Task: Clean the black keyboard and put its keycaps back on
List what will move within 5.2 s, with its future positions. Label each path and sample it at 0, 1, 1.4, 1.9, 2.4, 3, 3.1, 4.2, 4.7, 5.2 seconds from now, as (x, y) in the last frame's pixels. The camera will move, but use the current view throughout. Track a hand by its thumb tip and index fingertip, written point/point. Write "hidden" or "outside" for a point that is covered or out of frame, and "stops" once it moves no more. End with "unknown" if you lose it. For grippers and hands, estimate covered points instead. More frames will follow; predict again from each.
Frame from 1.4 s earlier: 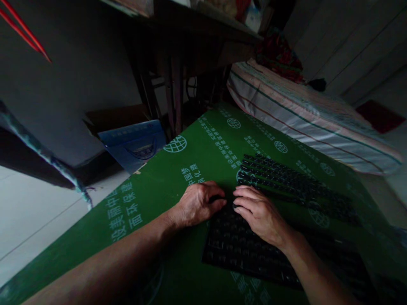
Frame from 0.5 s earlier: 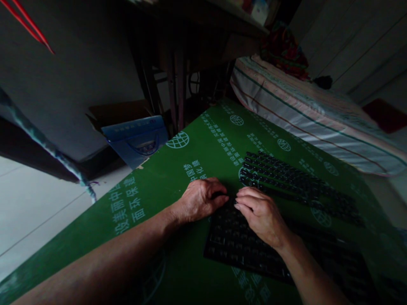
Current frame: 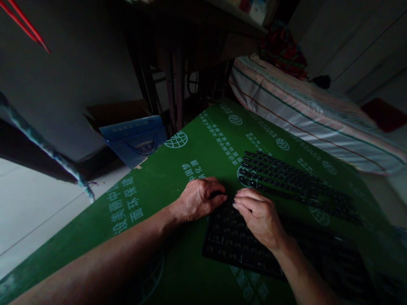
left hand: (225, 197)/(225, 197) (225, 196)/(225, 196) (225, 196)/(225, 195) (225, 195)/(225, 195) (223, 193)/(223, 193) (228, 194)/(223, 190) (227, 195)/(223, 189) (244, 188)/(230, 181) (238, 187)/(228, 179) (240, 190)/(229, 183)
right hand: (236, 203)/(230, 204) (231, 213)/(231, 202) (236, 209)/(236, 198) (235, 211)/(233, 203) (235, 208)/(234, 197) (249, 196)/(241, 193) (250, 197)/(241, 196) (276, 213)/(280, 203) stops

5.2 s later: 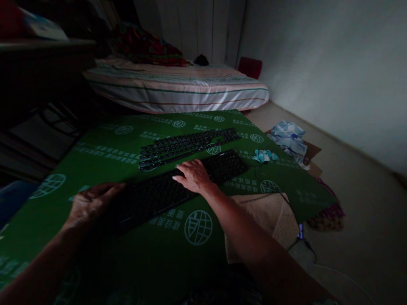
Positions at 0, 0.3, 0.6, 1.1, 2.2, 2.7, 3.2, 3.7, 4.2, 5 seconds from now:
black keycap: hidden hidden hidden hidden (148, 147) (148, 147) (149, 149) (135, 162) (129, 192) (132, 194)
left hand: (124, 187)/(122, 188) (126, 189)/(123, 189) (125, 192)/(126, 193) (127, 202)/(127, 192) (131, 203)/(135, 195) (130, 205)/(134, 196) (131, 203)/(134, 196) (133, 202)/(136, 196) (133, 201)/(137, 193) (134, 202)/(139, 194)
right hand: (173, 178)/(177, 171) (174, 179)/(177, 171) (174, 181)/(175, 173) (177, 184)/(177, 176) (162, 165)/(161, 162) (158, 148)/(155, 149) (157, 150)/(155, 150) (147, 163)/(146, 166) (142, 192)/(142, 196) (144, 193)/(144, 198)

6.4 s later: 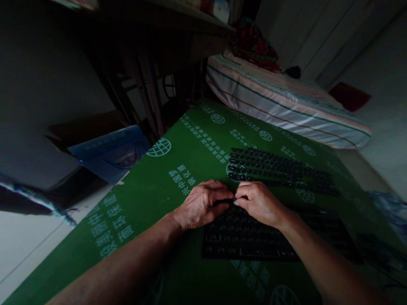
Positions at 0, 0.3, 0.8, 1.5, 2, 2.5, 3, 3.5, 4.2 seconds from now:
right hand: (236, 201)/(238, 206) (235, 202)/(238, 207) (238, 202)/(232, 205) (238, 207)/(234, 198) (237, 208)/(232, 201) (237, 207)/(233, 201) (250, 196)/(243, 193) (245, 196)/(237, 195) (242, 196)/(234, 198)

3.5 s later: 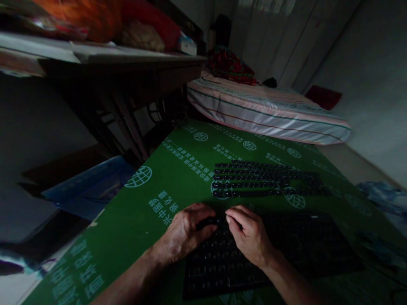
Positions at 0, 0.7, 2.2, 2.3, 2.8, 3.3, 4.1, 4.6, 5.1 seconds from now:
black keycap: hidden hidden (233, 160) (233, 160) (231, 161) (231, 162) (233, 206) (228, 220) (228, 222)
right hand: (231, 218)/(222, 218) (228, 218)/(220, 221) (235, 161)/(232, 162) (234, 161)/(231, 162) (233, 163)/(230, 163) (233, 164)/(230, 163) (235, 207)/(232, 206) (231, 224)/(227, 224) (230, 225)/(227, 225)

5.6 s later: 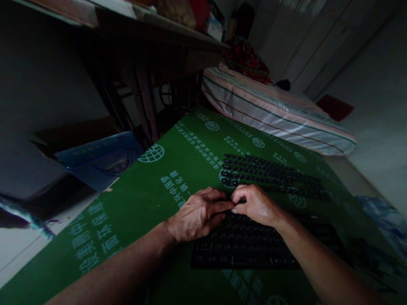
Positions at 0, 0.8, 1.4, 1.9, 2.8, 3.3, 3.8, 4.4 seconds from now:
left hand: (224, 215)/(236, 208) (225, 215)/(238, 210) (227, 215)/(236, 212) (227, 214)/(232, 202) (226, 216)/(232, 204) (226, 217)/(231, 205) (224, 211)/(229, 201) (222, 208)/(229, 202)

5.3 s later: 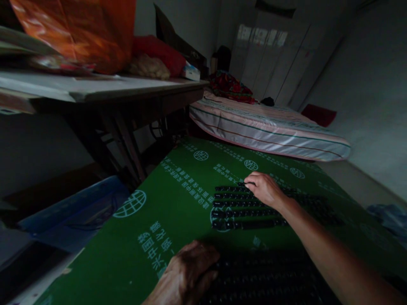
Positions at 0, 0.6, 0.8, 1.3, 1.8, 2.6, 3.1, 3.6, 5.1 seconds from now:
black keycap: (242, 183) (240, 183) (239, 183) (239, 183) (239, 183) (239, 261) (239, 261) (239, 262) (241, 264)
left hand: (215, 271)/(225, 267) (214, 272)/(225, 266) (214, 274)/(225, 264) (214, 273)/(225, 265) (216, 272)/(226, 263) (221, 277)/(228, 261) (222, 276)/(228, 261) stops
right hand: (247, 185)/(244, 187) (242, 185)/(239, 184) (242, 185)/(239, 185) (241, 184)/(239, 186) (241, 184)/(238, 185) (242, 264)/(239, 270) (243, 264)/(243, 274) (241, 265)/(240, 274) (246, 279)/(239, 264)

